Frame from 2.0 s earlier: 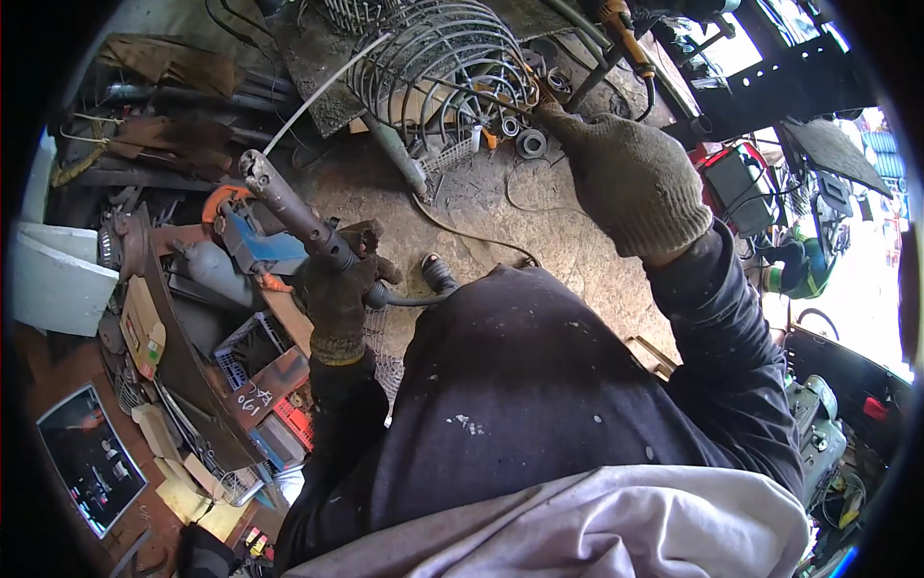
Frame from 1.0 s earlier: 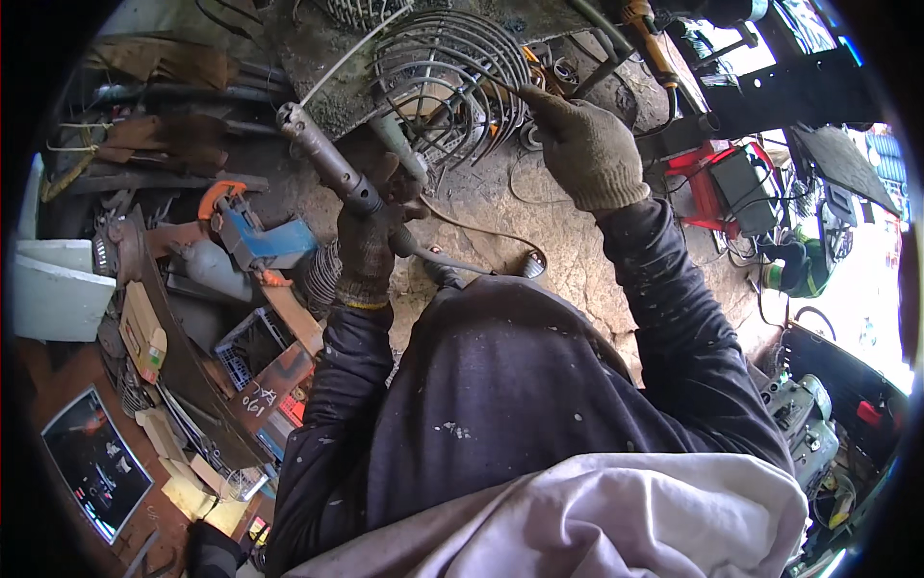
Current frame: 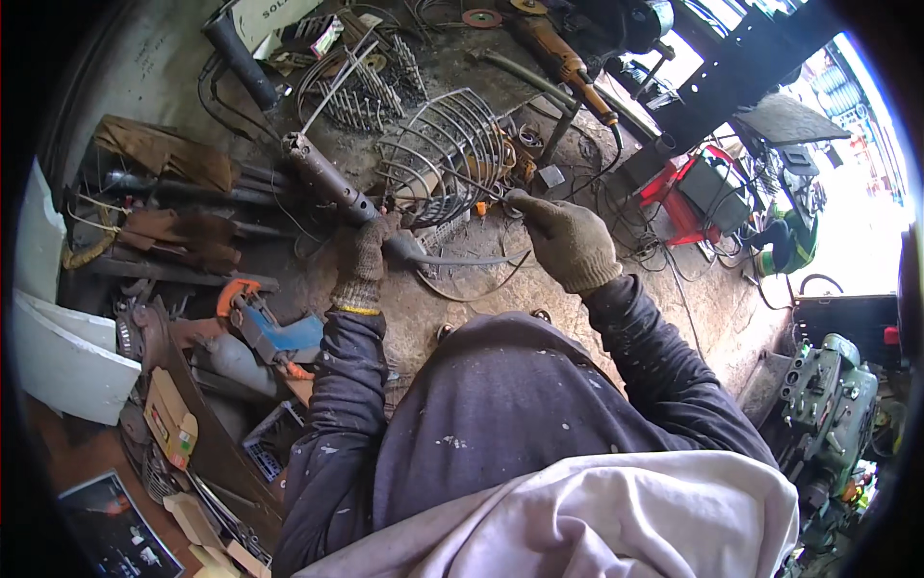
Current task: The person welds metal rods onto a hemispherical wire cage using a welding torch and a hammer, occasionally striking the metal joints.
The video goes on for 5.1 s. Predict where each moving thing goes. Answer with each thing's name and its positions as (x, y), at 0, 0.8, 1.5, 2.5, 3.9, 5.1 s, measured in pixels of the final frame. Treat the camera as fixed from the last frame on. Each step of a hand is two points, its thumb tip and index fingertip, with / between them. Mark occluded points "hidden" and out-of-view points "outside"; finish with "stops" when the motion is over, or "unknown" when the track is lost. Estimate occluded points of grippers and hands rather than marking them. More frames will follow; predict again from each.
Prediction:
welding torch (electrode holder): (344, 194) (353, 199) (341, 186) (328, 208) (327, 181) (614, 67)
hemispherical wire cage: (445, 156) (416, 98) (406, 102) (400, 118) (401, 117) (404, 110)
thin curved metal rod: (474, 184) (451, 86) hidden hidden hidden hidden
left hand: (390, 216)/(388, 209) (408, 190)/(399, 174) (371, 173)/(367, 156) (354, 195)/(354, 175) (320, 248)/(326, 243) (301, 118)/(316, 130)
right hand: (531, 223)/(514, 200) (533, 121)/(517, 103) (479, 92)/(450, 72) (474, 150)/(466, 116) (412, 213)/(386, 174) (597, 108)/(590, 88)

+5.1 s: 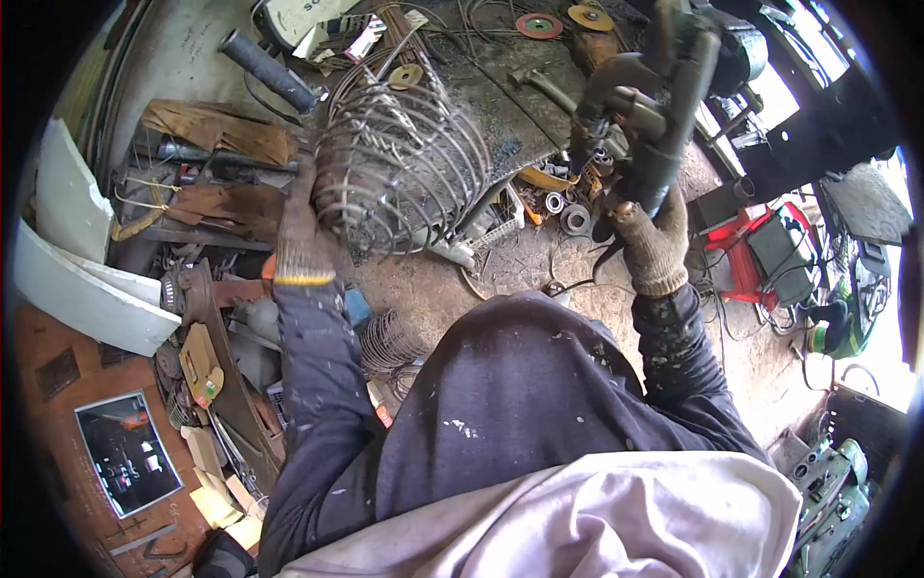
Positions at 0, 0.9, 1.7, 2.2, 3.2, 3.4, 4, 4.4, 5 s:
welding torch (electrode holder): (661, 137) (673, 210) (636, 214) (641, 204) (612, 198) (611, 197) (610, 198) (611, 200) (621, 194)
hemispherical wire cage: (400, 166) (451, 186) (455, 191) stops
left hand: (304, 163)/(328, 166) (372, 240)/(391, 222) (381, 245)/(396, 227) (381, 255)/(397, 231) (386, 255)/(405, 244) (386, 256)/(404, 246) (388, 256)/(406, 241) (390, 254)/(407, 240) (393, 257)/(407, 248)
right hand: (618, 200)/(628, 157) (655, 260)/(668, 223) (636, 261)/(641, 229) (640, 248)/(642, 220) (617, 232)/(616, 220) (615, 230)/(614, 220) (612, 228)/(612, 223) (613, 231)/(610, 229) (620, 224)/(613, 217)

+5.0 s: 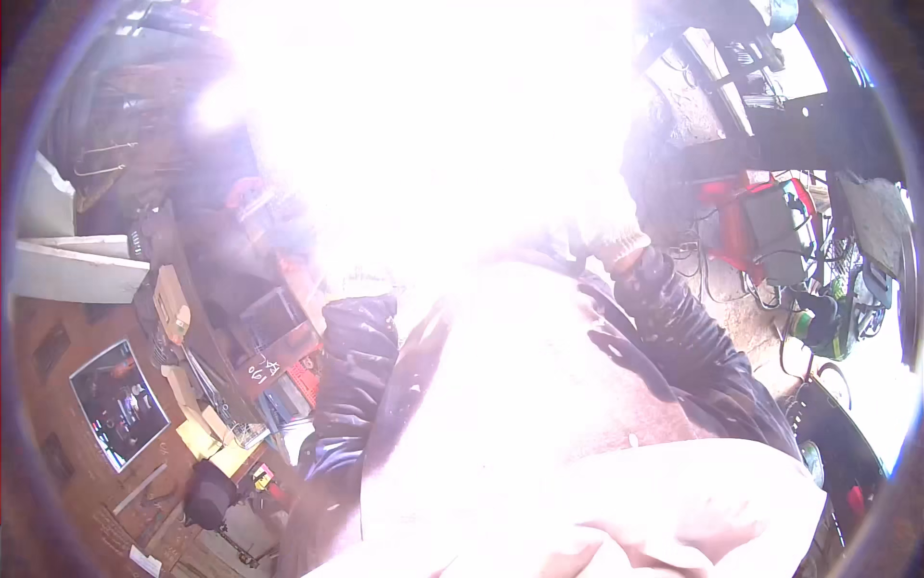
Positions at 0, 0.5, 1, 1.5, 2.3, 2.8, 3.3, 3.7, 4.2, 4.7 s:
left hand: (304, 198)/(324, 185) (302, 195)/(323, 178) (303, 195)/(325, 175) (301, 197)/(326, 178) (297, 197)/(321, 182) (298, 198)/(326, 176) (303, 196)/(326, 178) (305, 192)/(329, 173) (323, 177)/(359, 153) (306, 190)/(326, 170)

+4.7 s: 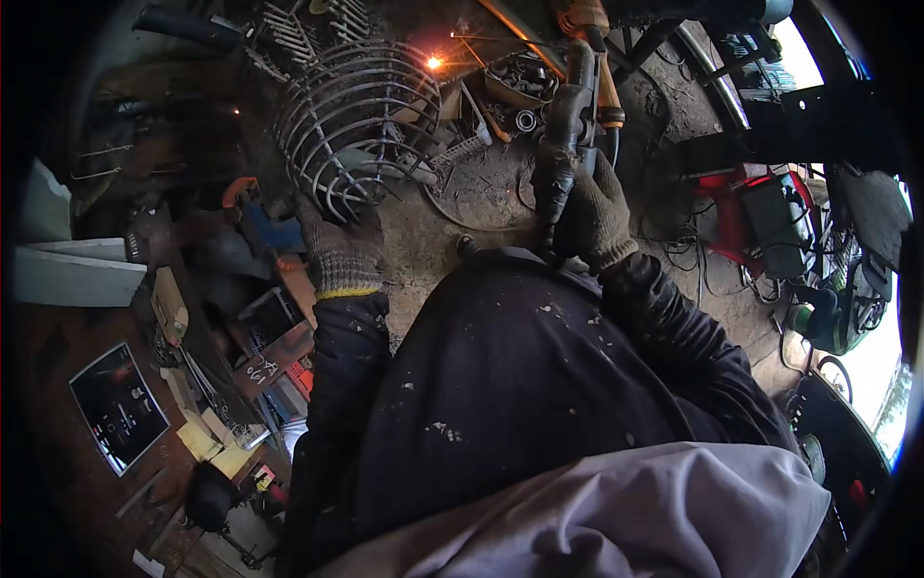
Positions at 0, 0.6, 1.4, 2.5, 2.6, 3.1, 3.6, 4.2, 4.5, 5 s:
welding torch (electrode holder): (572, 118) (549, 125) (571, 124) (249, 296) (261, 287) (269, 263) (273, 254) (276, 246) (275, 248) (253, 272)
hemispherical wire cage: (357, 124) (357, 126) (363, 124) (363, 124) (363, 124) (378, 109) (367, 117) (352, 126) (361, 121) (340, 137)
left hand: (301, 189)/(321, 168) (298, 192)/(318, 170) (293, 221)/(327, 196) (299, 314)/(293, 296) (315, 318)/(294, 294) (311, 302)/(305, 287) (315, 295)/(308, 283) (319, 286)/(312, 274) (313, 284)/(315, 277) (293, 299)/(295, 284)
right hand: (569, 159)/(558, 147) (549, 155)/(539, 157) (577, 166)/(556, 140) (371, 198)/(384, 156) (462, 145)/(484, 117) (450, 158)/(445, 154) (445, 158)/(440, 154) (446, 148)/(428, 155) (456, 142)/(443, 147) (433, 166)/(425, 166)

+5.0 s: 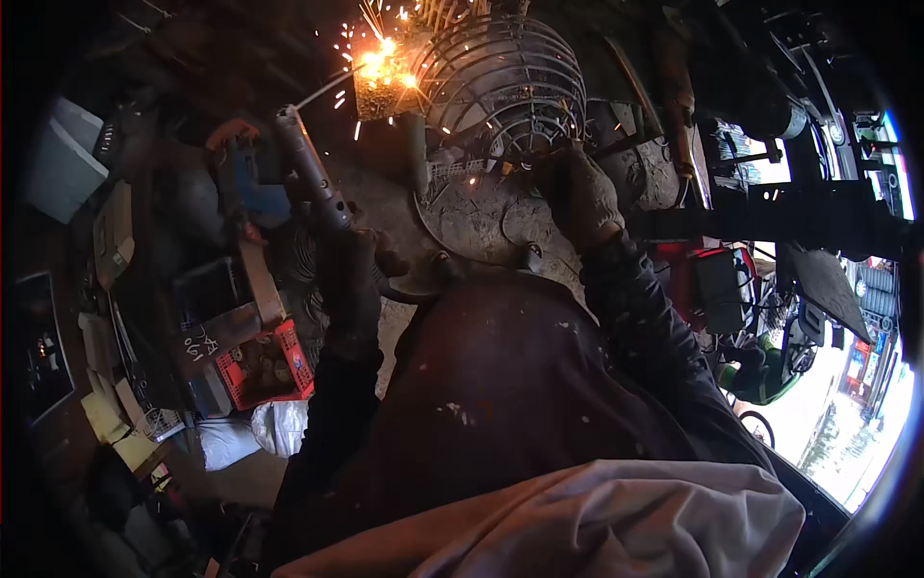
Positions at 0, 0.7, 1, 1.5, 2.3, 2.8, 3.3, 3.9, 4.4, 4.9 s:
welding torch (electrode holder): (315, 181) (334, 173) (340, 170) (342, 172) (292, 181) (418, 125) (771, 246) (760, 273) (804, 243) (828, 177)
hemispherical wire cage: (501, 90) (502, 90) (501, 89) (503, 90) (511, 94) (511, 94) (511, 94) (522, 89) (521, 85) (505, 90)
left hand: (365, 230)/(359, 217) (372, 228)/(365, 211) (376, 226)/(374, 210) (381, 226)/(378, 215) (345, 226)/(346, 213) (469, 214)/(441, 181) (613, 275)/(627, 228) (540, 97)/(524, 41) (531, 88)/(511, 35) (390, 182)/(370, 152)
right hand: (565, 155)/(549, 153) (571, 144)/(550, 142) (573, 144)/(553, 147) (573, 152)/(556, 157) (609, 163)/(571, 159) (531, 246)/(523, 193) (737, 268)/(739, 237) (739, 286)/(736, 271) (789, 246)/(782, 236) (815, 169)/(808, 169)

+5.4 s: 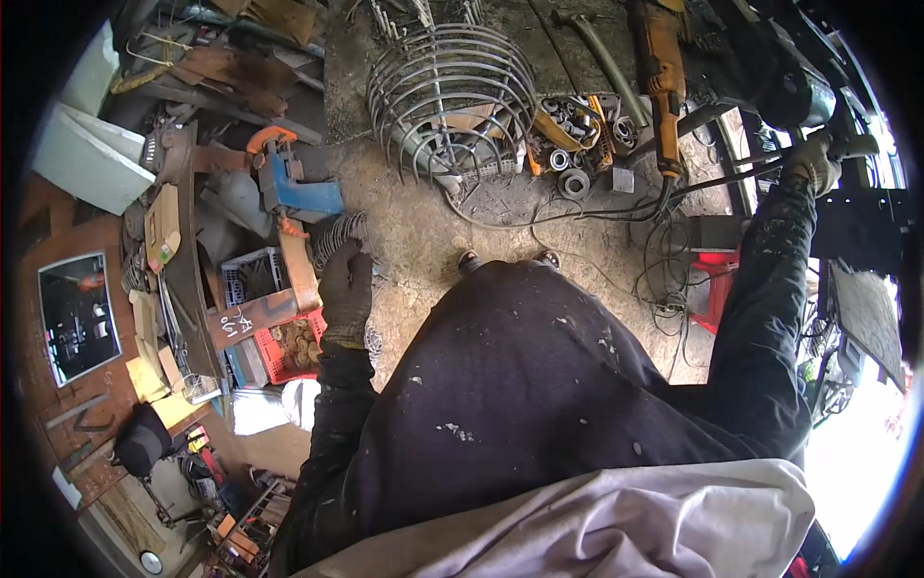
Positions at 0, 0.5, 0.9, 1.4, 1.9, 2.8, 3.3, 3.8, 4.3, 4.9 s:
welding torch (electrode holder): (845, 146) (860, 158) (745, 132) (297, 143) (260, 157) (255, 134) (250, 130) (247, 134) (246, 141) (285, 74)
left hand: (365, 258)/(353, 244) (375, 231)/(367, 215) (515, 286)/(534, 236) (362, 242)/(359, 204) (306, 207)/(296, 172) (301, 195)/(293, 154) (292, 190)/(284, 148) (290, 198)/(282, 158) (291, 204)/(284, 160) (314, 121)/(312, 88)
right hand: (826, 125)/(829, 140) (868, 182)/(860, 174) (744, 191)/(721, 114) (270, 227)/(316, 161) (428, 198)/(429, 198) (438, 186)/(432, 170) (427, 167)/(429, 156) (423, 160)/(432, 156) (432, 214)/(449, 203) (599, 63)/(619, 60)

